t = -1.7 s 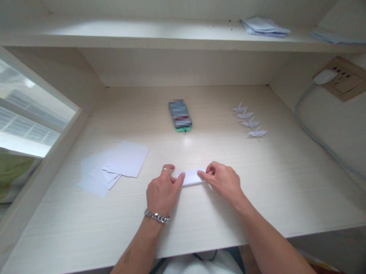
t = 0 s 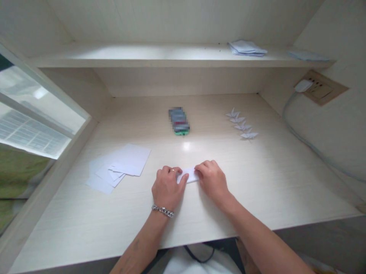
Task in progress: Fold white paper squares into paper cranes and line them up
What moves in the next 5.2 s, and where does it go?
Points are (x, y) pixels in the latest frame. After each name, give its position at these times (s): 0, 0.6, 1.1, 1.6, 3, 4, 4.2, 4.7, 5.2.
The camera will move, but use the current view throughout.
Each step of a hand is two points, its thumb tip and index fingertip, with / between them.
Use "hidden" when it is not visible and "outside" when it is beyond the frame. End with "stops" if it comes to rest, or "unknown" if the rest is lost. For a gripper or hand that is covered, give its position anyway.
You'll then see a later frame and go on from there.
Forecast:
left hand: (185, 174)/(181, 173) (179, 184)/(182, 178) (196, 200)/(196, 185) (192, 202)/(193, 185) (187, 204)/(188, 188) (189, 188)/(191, 186) (187, 174)/(188, 173) (185, 165)/(181, 162) (187, 161)/(186, 164)
right hand: (197, 172)/(196, 174) (185, 196)/(187, 177) (204, 192)/(199, 179) (194, 199)/(190, 183) (195, 195)/(191, 180) (198, 187)/(194, 183) (202, 175)/(199, 176) (198, 161)/(199, 166) (194, 163)/(192, 166)

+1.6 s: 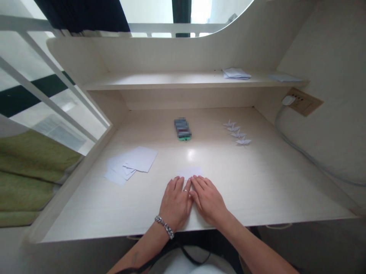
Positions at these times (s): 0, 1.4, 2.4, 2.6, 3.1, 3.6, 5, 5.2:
folded white paper: (189, 174) (187, 177) (192, 175) (192, 172) (190, 165) (190, 166) (186, 153) (186, 152)
left hand: (190, 194)/(192, 180) (186, 195)/(187, 182) (188, 182)/(190, 182) (186, 169)/(187, 169) (185, 161)/(182, 160) (186, 158)/(186, 162) (185, 152)/(181, 157) (179, 151)/(177, 156)
right hand: (191, 191)/(190, 179) (193, 188)/(190, 177) (196, 182)/(193, 180) (199, 171)/(197, 172) (196, 159)/(197, 163) (192, 160)/(191, 163) (193, 150)/(194, 154) (193, 151)/(196, 156)

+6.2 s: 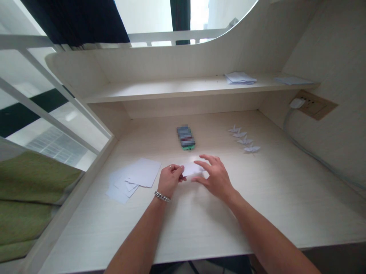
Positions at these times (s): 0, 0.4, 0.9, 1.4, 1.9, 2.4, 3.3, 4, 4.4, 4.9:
folded white paper: (192, 168) (195, 178) (197, 185) (195, 185) (195, 185) (192, 181) (195, 177) (194, 172) (193, 167) (191, 166)
left hand: (186, 166)/(183, 171) (190, 168)/(189, 166) (195, 171)/(191, 174) (194, 172)/(190, 175) (194, 172)/(189, 175) (188, 163)/(184, 174) (184, 163)/(183, 167) (193, 169)/(191, 175) (192, 169)/(191, 173) (192, 170)/(189, 177)
right hand: (194, 174)/(196, 163) (194, 171)/(192, 172) (194, 169)/(194, 173) (193, 170)/(193, 175) (193, 170)/(194, 174) (193, 168)/(193, 172) (197, 165)/(197, 168) (197, 164)/(197, 167) (195, 167)/(195, 172) (192, 170)/(194, 174)

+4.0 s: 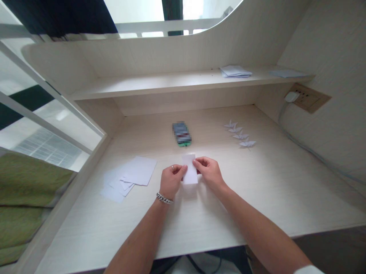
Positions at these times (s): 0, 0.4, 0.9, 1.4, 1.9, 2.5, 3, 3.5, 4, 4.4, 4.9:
folded white paper: (189, 169) (188, 164) (187, 163) (190, 167) (185, 173) (183, 176) (181, 181) (182, 183) (181, 178) stops
left hand: (188, 166)/(187, 172) (188, 166)/(187, 170) (188, 167)/(184, 174) (190, 171)/(186, 178) (184, 167)/(184, 166) (188, 170)/(188, 167) (186, 172)/(186, 171) (189, 174)/(189, 175) (184, 167)/(186, 165) (188, 171)/(188, 170) (187, 168)/(187, 166)
right hand: (192, 161)/(193, 163) (190, 163)/(191, 169) (188, 167)/(190, 171) (191, 164)/(193, 166) (189, 166)/(193, 169) (191, 168)/(192, 168) (195, 173)/(190, 168) (191, 172)/(187, 173) stops

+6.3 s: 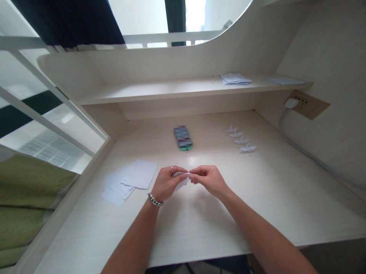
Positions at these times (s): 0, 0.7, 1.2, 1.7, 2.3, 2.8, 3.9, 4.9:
left hand: (189, 175)/(188, 174) (186, 174)/(185, 175) (188, 175)/(187, 177) (188, 174)/(187, 178) (188, 174)/(186, 178) (184, 168)/(185, 172) (184, 168)/(182, 172) (190, 172)/(189, 178)
right hand: (189, 176)/(188, 175) (191, 180)/(190, 172) (190, 175)/(190, 180) (189, 176)/(190, 178) (189, 176)/(191, 182) (190, 175)/(192, 179) (197, 165)/(195, 172) (191, 175)/(193, 179)

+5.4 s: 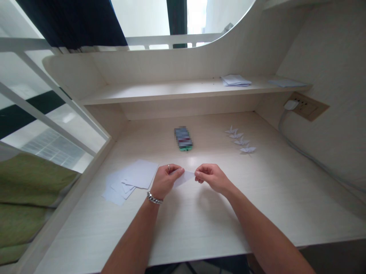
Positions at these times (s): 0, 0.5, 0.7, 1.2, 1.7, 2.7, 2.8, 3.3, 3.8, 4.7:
left hand: (184, 169)/(183, 172) (185, 169)/(184, 173) (187, 172)/(187, 176) (181, 169)/(179, 172) (187, 172)/(185, 175) (189, 170)/(188, 174) (189, 170)/(187, 174) (182, 163)/(181, 165) (190, 172)/(188, 163) (186, 173)/(186, 171)
right hand: (195, 173)/(196, 177) (194, 173)/(195, 178) (194, 175)/(193, 178) (199, 176)/(199, 179) (193, 170)/(194, 174) (192, 176)/(194, 170) (191, 178)/(194, 172) (193, 169)/(196, 173) (194, 171)/(192, 170) (195, 177)/(191, 172)

